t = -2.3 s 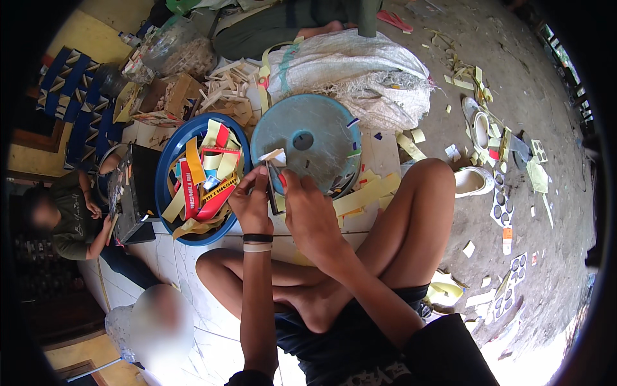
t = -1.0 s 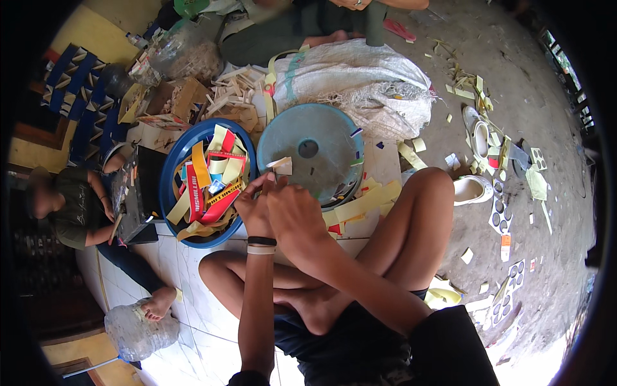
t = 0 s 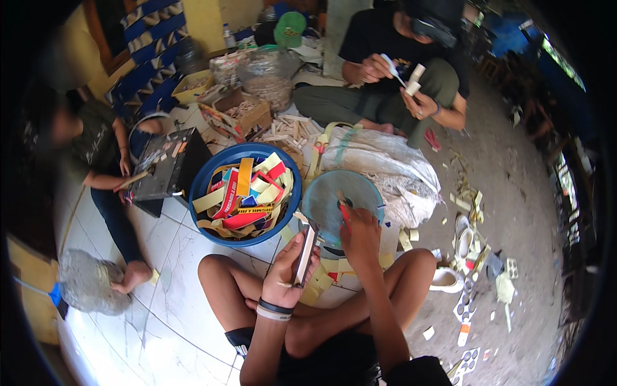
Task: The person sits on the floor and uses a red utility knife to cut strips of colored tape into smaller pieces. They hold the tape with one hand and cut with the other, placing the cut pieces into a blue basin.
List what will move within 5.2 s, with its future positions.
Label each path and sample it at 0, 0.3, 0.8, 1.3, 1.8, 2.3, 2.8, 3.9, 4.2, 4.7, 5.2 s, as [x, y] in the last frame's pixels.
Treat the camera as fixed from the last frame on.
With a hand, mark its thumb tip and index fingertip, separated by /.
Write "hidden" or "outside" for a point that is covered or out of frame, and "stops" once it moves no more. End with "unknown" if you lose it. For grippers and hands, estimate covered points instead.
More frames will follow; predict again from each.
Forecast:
red utility knife: [344, 211] [352, 224] stops
wooden piece with black BISMILLAH sticker: [305, 254] [300, 268] [293, 281] [302, 289] [300, 286] [286, 267] [307, 273] [302, 271] [318, 286] [302, 281] [257, 319]
left hand: [295, 238]/[306, 232] [290, 249]/[303, 243] [282, 264]/[296, 252] [293, 277]/[301, 259] [283, 279]/[284, 276] [283, 287]/[278, 274] [287, 279]/[287, 272] [292, 276]/[289, 268] [292, 274]/[289, 267] [283, 281]/[284, 272] [274, 285]/[262, 281]
right hand: [345, 224]/[345, 206] [319, 247]/[309, 242] [304, 253]/[299, 236] [312, 269]/[308, 245] [308, 271]/[314, 241] [295, 273]/[315, 246] [301, 278]/[317, 254] [302, 275]/[317, 256] [313, 273]/[328, 254] [296, 278]/[309, 261] [297, 304]/[300, 282]

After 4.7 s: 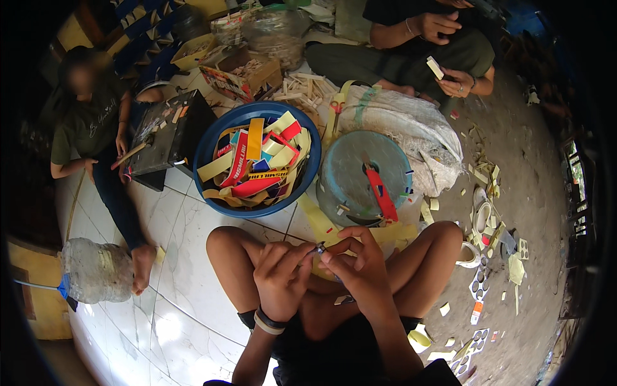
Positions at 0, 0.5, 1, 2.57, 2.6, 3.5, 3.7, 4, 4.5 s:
wooden piece with black BISMILLAH sticker: [328, 259] [278, 306] [267, 316] [357, 297] [355, 296] [343, 293] [348, 291] [346, 290] [340, 289]
left hand: [305, 258]/[306, 248] [297, 264]/[282, 260] [300, 276]/[290, 268] [341, 257]/[321, 258] [339, 255]/[319, 256] [346, 254]/[336, 240] [346, 255]/[337, 240] [344, 260]/[335, 239] [341, 253]/[337, 240]
right hand: [322, 256]/[336, 234] [325, 288]/[329, 262] [317, 282]/[319, 264] [344, 281]/[376, 248] [343, 279]/[369, 248] [359, 250]/[365, 234] [362, 248]/[369, 236] [365, 250]/[369, 238] [357, 251]/[363, 243]

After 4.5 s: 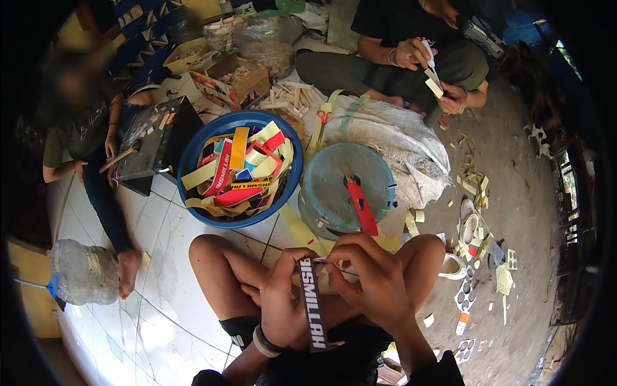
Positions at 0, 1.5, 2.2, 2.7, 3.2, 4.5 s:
wooden piece with black BISMILLAH sticker: [313, 304] [313, 303] [231, 279] stops
left hand: [315, 268]/[311, 256] [304, 285]/[300, 272] [233, 263]/[232, 260] [230, 257]/[229, 254] stops
right hand: [331, 268]/[336, 260] [313, 280]/[314, 272] [338, 143]/[335, 133] [295, 103]/[289, 91] [249, 178]/[217, 177] [223, 210]/[221, 191]

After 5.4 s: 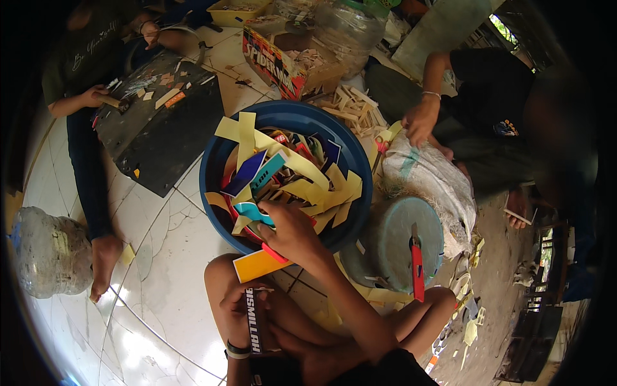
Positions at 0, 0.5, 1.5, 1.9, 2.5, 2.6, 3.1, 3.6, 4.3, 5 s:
wooden piece with black BISMILLAH sticker: [253, 319] [254, 320] [259, 319] [259, 319] [257, 320] [258, 320] [254, 321] [251, 320] [241, 317] [239, 313]
bunch of colored tape strips: [283, 188] [282, 182] [288, 169] [283, 171] [287, 173] [292, 174] [299, 166] [303, 173] [284, 173] [278, 177]
right hand: [263, 227]/[263, 208] [253, 247]/[234, 210] [309, 164]/[304, 139] [277, 187]/[256, 148] [290, 189]/[279, 166] [308, 175]/[304, 153] [308, 135]/[311, 119] [316, 151]/[338, 129] [256, 207]/[273, 171] [275, 176]/[291, 163]

